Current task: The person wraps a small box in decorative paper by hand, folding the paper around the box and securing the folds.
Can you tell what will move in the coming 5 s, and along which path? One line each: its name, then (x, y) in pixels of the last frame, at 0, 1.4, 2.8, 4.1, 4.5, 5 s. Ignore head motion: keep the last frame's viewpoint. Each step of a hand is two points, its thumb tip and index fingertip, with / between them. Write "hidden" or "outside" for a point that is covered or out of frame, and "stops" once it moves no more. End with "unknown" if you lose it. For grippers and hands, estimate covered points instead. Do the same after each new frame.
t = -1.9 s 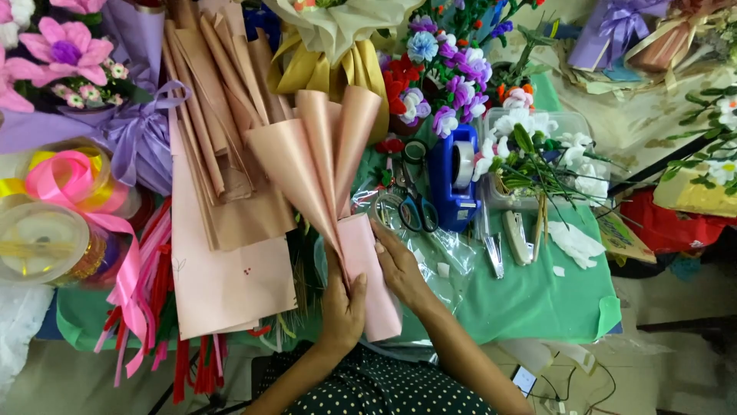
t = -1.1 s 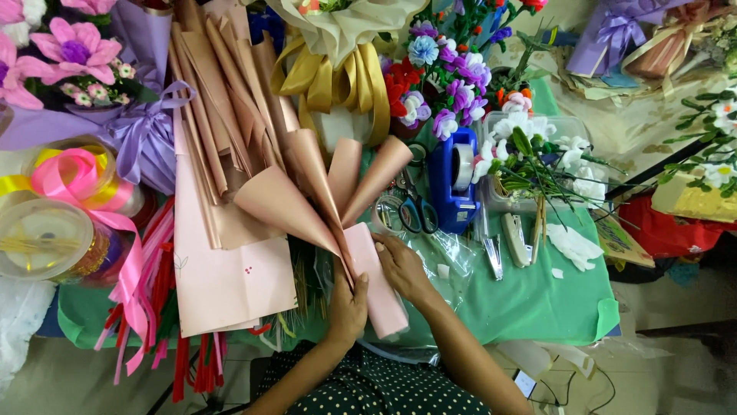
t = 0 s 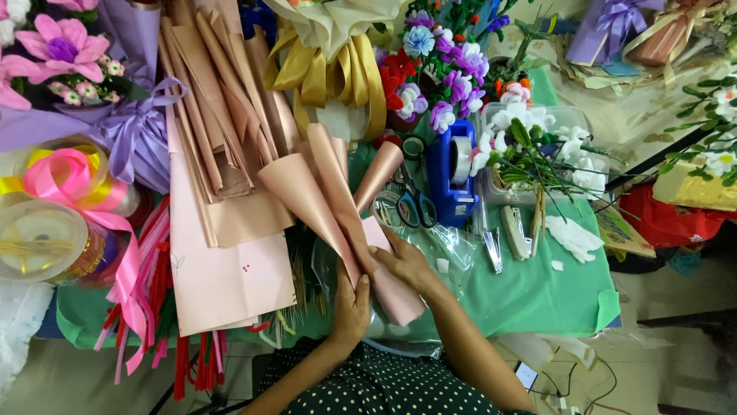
pink box with rose-gold paper folds: (389, 272) (389, 271) (375, 247) (372, 248) (367, 243) (366, 240)
rose-gold paper cone: (311, 205) (309, 204) (294, 205) (297, 197) (292, 188) (290, 178)
left hand: (364, 277)/(343, 247) (358, 275)/(337, 247) (342, 271)/(324, 236) (343, 291)/(340, 233) (340, 265)/(334, 221) (358, 253)/(324, 219)
right hand: (371, 247)/(376, 220) (368, 245)/(370, 215) (359, 267)/(386, 223) (355, 280)/(373, 227) (371, 260)/(376, 216) (371, 248)/(377, 207)

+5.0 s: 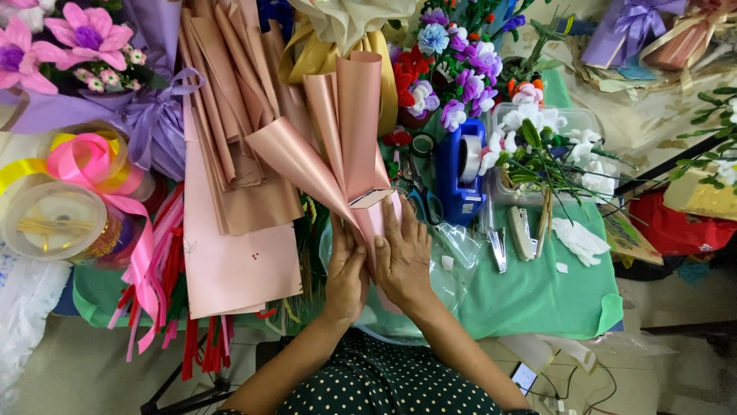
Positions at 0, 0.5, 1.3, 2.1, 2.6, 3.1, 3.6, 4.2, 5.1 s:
pink box with rose-gold paper folds: (374, 231) (382, 252) (392, 250) (394, 252) (396, 253) (391, 251) (389, 264) (377, 268) (387, 271)
rose-gold paper cone: (302, 167) (326, 165) (331, 178) (330, 185) (330, 185) (321, 185) (330, 198) (291, 207) (322, 206)
left hand: (366, 244)/(334, 210) (371, 244)/(347, 211) (350, 248)/(352, 231) (347, 252)/(354, 238) (349, 249)/(356, 238) (353, 249)/(355, 230) (357, 254)/(366, 260) (344, 288)/(346, 260) (355, 263)/(361, 246)
right hand: (379, 238)/(386, 199) (386, 231)/(388, 195) (395, 222)/(395, 196) (396, 227)/(391, 202) (393, 227)/(387, 202) (384, 222)/(380, 205) (396, 231)/(399, 218) (379, 234)/(374, 217) (386, 232)/(389, 225)

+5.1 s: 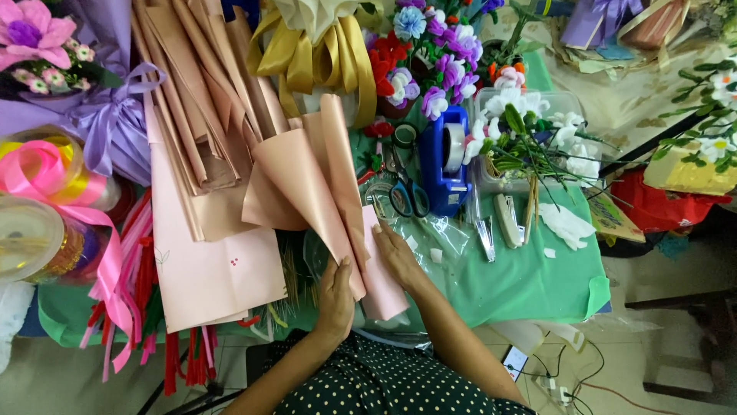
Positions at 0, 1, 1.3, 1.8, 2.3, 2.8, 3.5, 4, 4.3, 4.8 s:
pink box with rose-gold paper folds: (379, 264) (379, 261) (379, 261) (397, 269) stops
rose-gold paper cone: (309, 202) (309, 206) (307, 206) (300, 206) (313, 187) stops
left hand: (346, 258)/(351, 240) (330, 257)/(329, 240) (326, 257)/(329, 242) (325, 262)/(307, 240) (329, 272)/(298, 239) (442, 211)/(439, 184) (456, 197)/(450, 182) (457, 200)/(453, 183) (456, 200)/(452, 182) (447, 194)/(450, 172)
right hand: (376, 225)/(379, 217) (381, 225)/(378, 223) (388, 229)/(382, 219) (408, 236)/(399, 222) (481, 191)/(477, 181) (472, 171)/(479, 180) (464, 169)/(469, 177) (473, 197)/(472, 211) (468, 203)/(470, 217) (464, 207)/(464, 217)

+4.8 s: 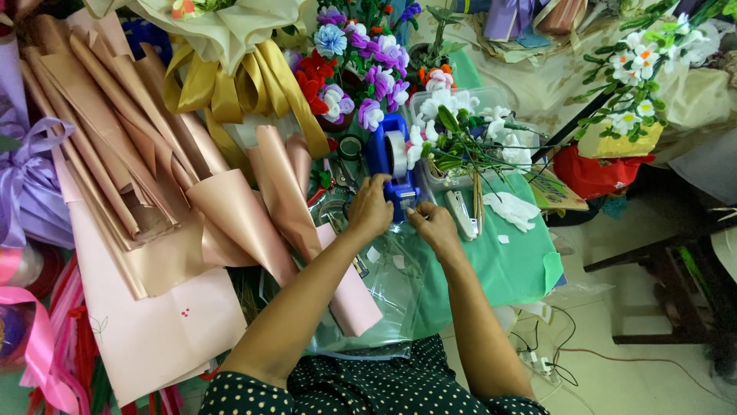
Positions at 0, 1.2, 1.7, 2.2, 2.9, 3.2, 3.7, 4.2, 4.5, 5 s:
strip of clear tape: (409, 207) (408, 201) (407, 200) (409, 199) (410, 199) (412, 201) (415, 206) (415, 217) (422, 217) (405, 232)
left hand: (389, 203)/(389, 181) (398, 201)/(407, 191) (397, 199)/(405, 194) (400, 202)/(409, 194) (399, 201)/(409, 195) (398, 203)/(408, 195) (399, 199)/(405, 192) (401, 216)/(404, 218) (397, 221)/(398, 223) (391, 211)/(390, 216)
right hand: (409, 212)/(412, 221) (408, 205)/(412, 211) (410, 207)/(411, 212) (412, 208)/(410, 212) (413, 208)/(413, 213) (410, 214)/(411, 216) (418, 212)/(419, 215) (428, 218)/(421, 219) (449, 218)/(438, 219) (415, 253)/(415, 256)

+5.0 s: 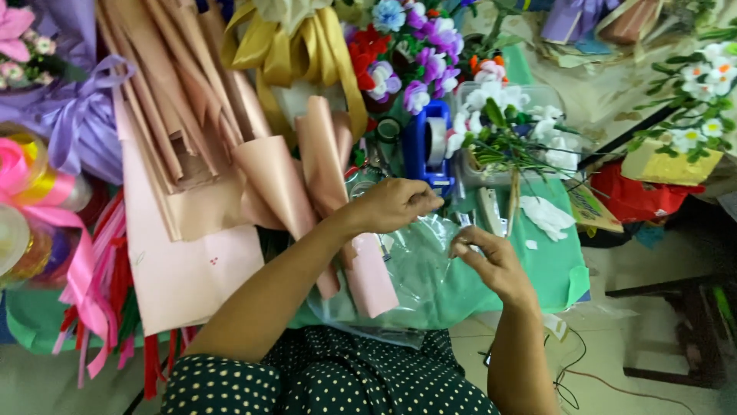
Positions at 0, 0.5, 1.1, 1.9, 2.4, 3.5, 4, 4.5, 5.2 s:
strip of clear tape: (447, 225) (372, 235) (348, 236) (357, 267) (360, 260) (345, 220) stops
left hand: (438, 201)/(433, 206) (374, 242)/(368, 226) (349, 233)/(348, 228) (359, 263)/(352, 266) (346, 261)/(341, 264) (329, 221)/(323, 214) stops
right hand: (454, 247)/(453, 250) (370, 248)/(383, 248) (345, 254)/(354, 256) (361, 284)/(371, 283) (371, 261)/(377, 269) (359, 226)/(364, 224) stops

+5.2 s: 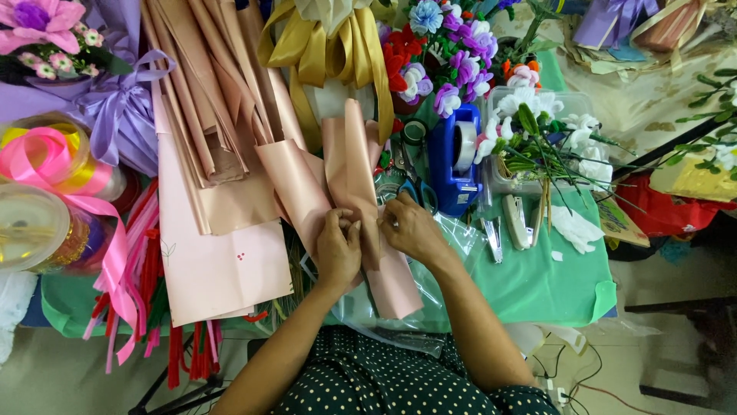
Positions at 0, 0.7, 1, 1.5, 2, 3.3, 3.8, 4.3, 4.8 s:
strip of clear tape: hidden hidden hidden hidden hidden (468, 198) (467, 198) (471, 200) (451, 217)
left hand: (358, 223)/(350, 216) (357, 228)/(346, 212) (357, 228)/(348, 209) (447, 204)/(441, 185) (451, 189)/(454, 181) (469, 188)/(470, 180) (468, 191)/(465, 189) (469, 192)/(471, 186) (452, 229)/(456, 211)
right hand: (386, 223)/(388, 222) (382, 221)/(376, 203) (412, 208)/(405, 197) (468, 164)/(480, 176) (467, 167)/(478, 173) (465, 206)/(468, 215) (465, 205)/(469, 211) (466, 212)/(470, 217) (447, 236)/(454, 239)

